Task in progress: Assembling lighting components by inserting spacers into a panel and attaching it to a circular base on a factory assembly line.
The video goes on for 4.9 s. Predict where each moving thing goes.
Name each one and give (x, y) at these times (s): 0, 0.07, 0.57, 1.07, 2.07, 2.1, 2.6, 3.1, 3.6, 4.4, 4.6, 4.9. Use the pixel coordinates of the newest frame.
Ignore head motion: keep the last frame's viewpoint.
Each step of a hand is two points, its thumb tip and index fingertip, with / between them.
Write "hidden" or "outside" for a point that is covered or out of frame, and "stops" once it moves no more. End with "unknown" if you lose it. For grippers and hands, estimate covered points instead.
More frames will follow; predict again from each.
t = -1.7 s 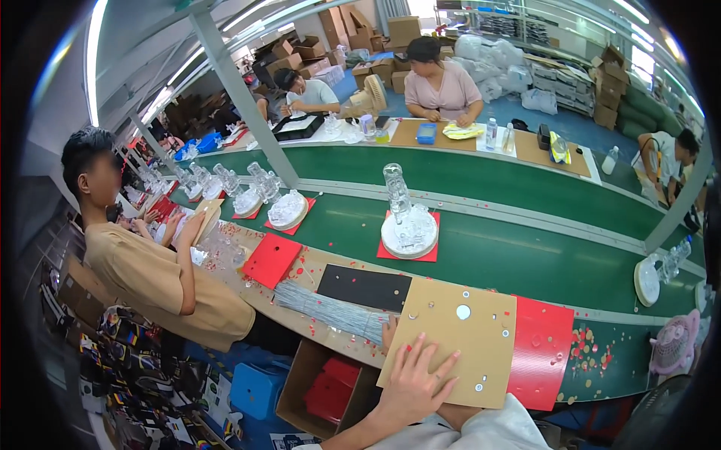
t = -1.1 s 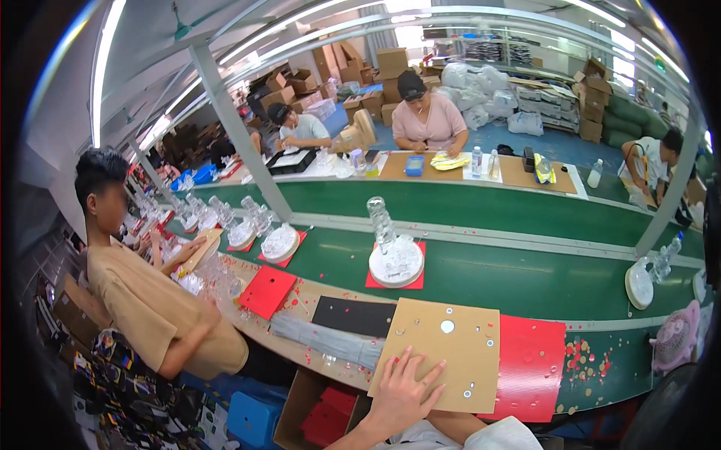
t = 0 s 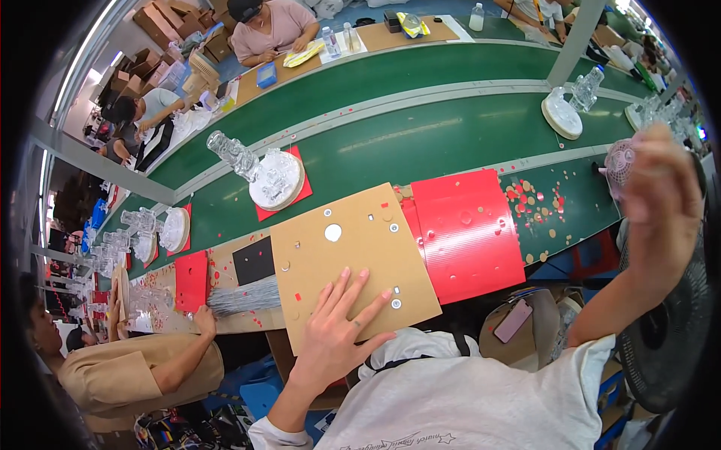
square tan and red panel with holes: (353, 267) (347, 268) (351, 263) (350, 260) (355, 259) (358, 257) (363, 252) (360, 248) (370, 264) (366, 279) (373, 278) (378, 278)
thin silver wire tie: hidden hidden (500, 230) (520, 204) (538, 252) (540, 254) (455, 278) (370, 294) (446, 288) (461, 303) (467, 304) (472, 314)
left hand: (392, 338)/(393, 294) (387, 336)/(384, 294) (397, 334)/(392, 291) (398, 330)/(394, 292) (407, 326)/(385, 281) (407, 326)/(384, 280) (386, 289)/(395, 268) (334, 300)/(338, 289) (337, 320)/(306, 270) (343, 325)/(314, 271) (349, 323)/(318, 268) (355, 327)/(324, 270)
right hand: (652, 175)/(632, 139) (522, 227)/(498, 212) (433, 288)/(415, 281) (428, 290)/(412, 280) (437, 289)/(423, 274) (435, 290)/(418, 275) (397, 318)/(393, 271) (399, 326)/(395, 275) (370, 311)/(348, 304) (386, 336)/(351, 316) (392, 332)/(357, 316) (399, 332)/(367, 319)

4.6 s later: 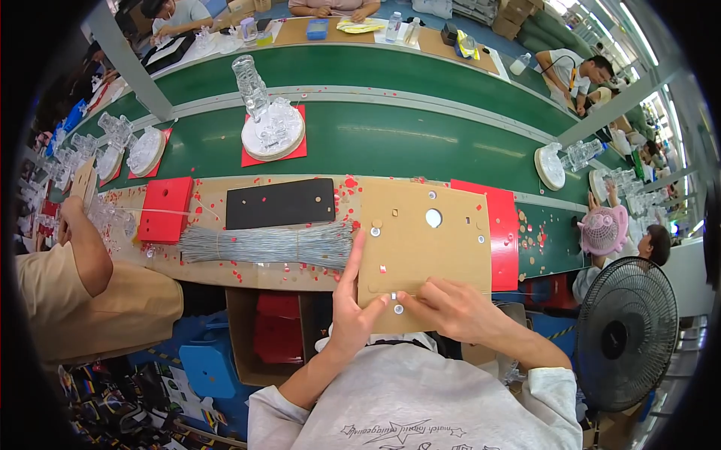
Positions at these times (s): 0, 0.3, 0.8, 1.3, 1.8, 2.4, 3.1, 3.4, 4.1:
square tan and red panel with holes: (425, 255) (428, 256) (434, 252) (441, 247) (425, 264) (423, 264) (422, 267) (424, 269) (430, 271)
thin silver wire tie: (513, 294) (512, 303) (511, 285) (508, 289) (496, 300) (485, 298) (499, 303) stops
left hand: (385, 298)/(361, 232) (389, 303)/(367, 235) (394, 297)/(372, 229) (388, 276)/(391, 263) (384, 293)/(382, 293) (401, 293)/(440, 266) (424, 282)/(454, 250) (430, 282)/(454, 244) (434, 286)/(458, 244)
right hand: (426, 313)/(400, 292) (430, 314)/(410, 296) (429, 308)/(412, 290) (417, 299)/(420, 284) (399, 334)/(397, 308) (573, 256)/(569, 238) (498, 251)/(485, 240) (492, 247)/(478, 238) (488, 255)/(470, 238)

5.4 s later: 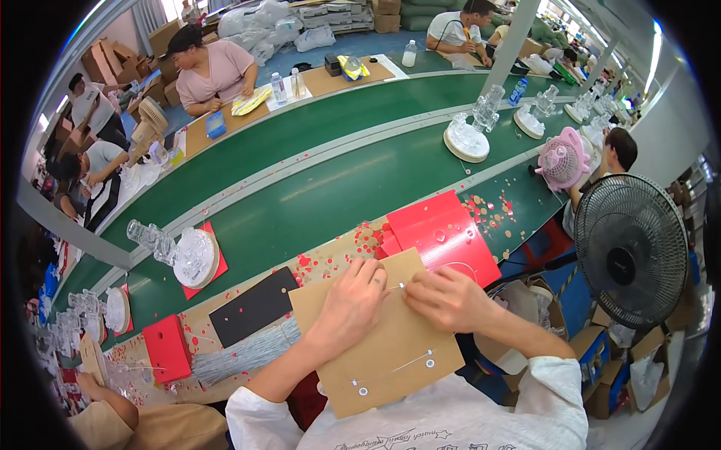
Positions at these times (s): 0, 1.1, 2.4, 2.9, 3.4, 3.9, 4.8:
square tan and red panel with holes: (377, 332) (374, 326) (384, 330) (383, 327) (385, 325) (385, 326) (380, 316)
thin silver wire tie: (460, 265) (448, 278) (454, 330) (454, 329) (451, 332) (414, 357) (438, 292)
left hand: (380, 292)/(378, 279) (325, 319)/(292, 271) (331, 317)/(309, 271) (334, 315)/(310, 269) (338, 313)/(314, 268) (345, 308)/(324, 269) (317, 304)/(315, 293)
right hand: (424, 307)/(415, 294) (373, 312)/(351, 301) (376, 314)/(352, 302) (374, 313)/(349, 303) (382, 305)/(359, 298) (379, 305)/(358, 296) (434, 313)/(444, 295)

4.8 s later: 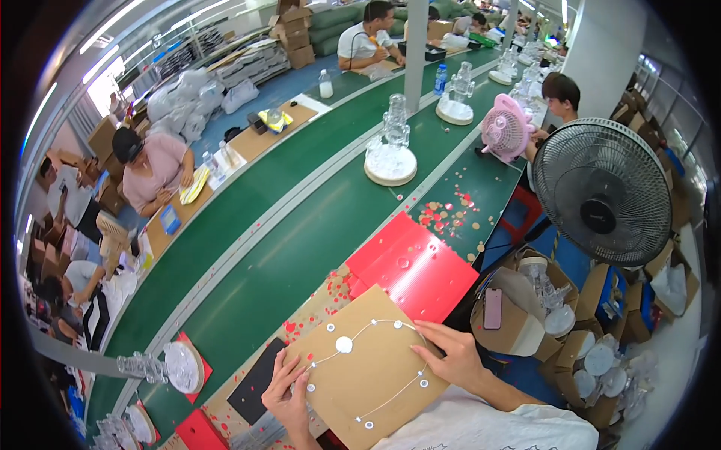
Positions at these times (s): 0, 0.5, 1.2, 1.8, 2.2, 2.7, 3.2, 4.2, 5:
square tan and red panel with holes: (366, 368) (363, 368) (365, 369) (369, 372) (348, 361) (357, 385) (359, 385) (361, 386) (385, 388)
thin silver wire tie: (412, 327) (410, 343) (397, 332) (397, 400) (364, 390) (395, 416) (397, 417) (392, 417) (418, 413)
left hand: (308, 375)/(301, 366) (284, 378)/(288, 380) (298, 372)/(306, 372) (304, 379)/(308, 378) (325, 398)/(296, 377) (319, 376)/(312, 372) (325, 372)/(319, 362) (322, 382)/(322, 376) (355, 381)/(358, 363)
right hand: (415, 348)/(419, 328) (404, 365)/(398, 332) (420, 374)/(407, 342) (377, 348)/(357, 311) (329, 342)/(317, 301) (346, 347)/(325, 345) (349, 352)/(333, 357) (334, 374)/(333, 368) (372, 361)/(365, 361)

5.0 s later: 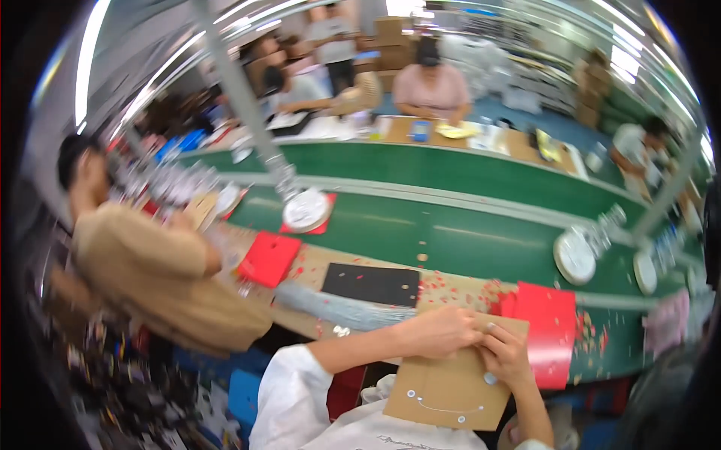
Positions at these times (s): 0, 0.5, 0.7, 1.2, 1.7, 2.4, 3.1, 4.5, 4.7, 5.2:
square tan and red panel with holes: (460, 371) (452, 379) (450, 377) (447, 374) (456, 368) (464, 370) (473, 366) (474, 365) (474, 365) (467, 366)
left hand: (452, 346)/(469, 338) (464, 338)/(469, 329) (466, 336)/(468, 330) (465, 347)/(464, 339) (474, 350)/(465, 347) (463, 354)/(467, 344) (460, 330)/(476, 325) (458, 330)/(475, 324) (458, 335)/(477, 327) (447, 338)/(467, 323)
right hand: (477, 347)/(478, 341) (485, 333)/(491, 331) (494, 333)/(497, 328) (495, 327)/(492, 321) (482, 333)/(483, 331) (485, 340)/(482, 332) (478, 339)/(487, 331) (484, 341)/(484, 329) (483, 335)/(487, 328) (470, 328)/(477, 319)

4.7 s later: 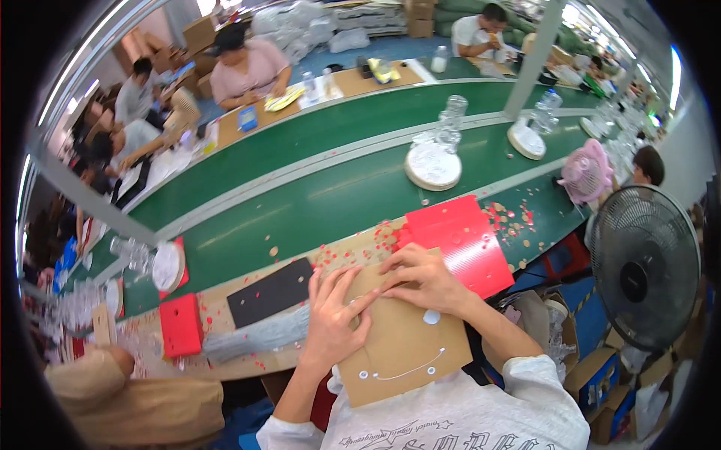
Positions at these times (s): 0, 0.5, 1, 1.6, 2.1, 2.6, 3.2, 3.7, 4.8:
square tan and red panel with holes: (398, 330) (401, 330) (398, 312) (367, 291) (301, 214) (340, 203) (326, 201) stops
thin silver wire tie: (408, 372) (397, 374) (400, 364) (385, 355) hidden hidden hidden hidden hidden
clear figure lamp with round white base: hidden hidden hidden hidden (325, 182) (352, 187) (324, 183) stops
clear figure lamp with round white base: (436, 156) (436, 156) (436, 156) (436, 156) (436, 156) (436, 156) (414, 161) (367, 166) (362, 306)
left hand: (363, 310)/(375, 293) (355, 317)/(365, 293) (357, 308)/(361, 287) (251, 313)/(240, 296) (298, 429)/(295, 424) (317, 407)/(315, 402) (283, 340)/(283, 334) (327, 284)/(354, 270) (332, 338)/(318, 319)
right hand: (388, 295)/(387, 287) (371, 296)/(373, 282) (399, 243)/(393, 222) (403, 304)/(394, 286) (325, 186)/(323, 181) (337, 197)/(338, 197) (429, 134)/(431, 117) (482, 129)/(471, 81) (417, 322)/(411, 297)

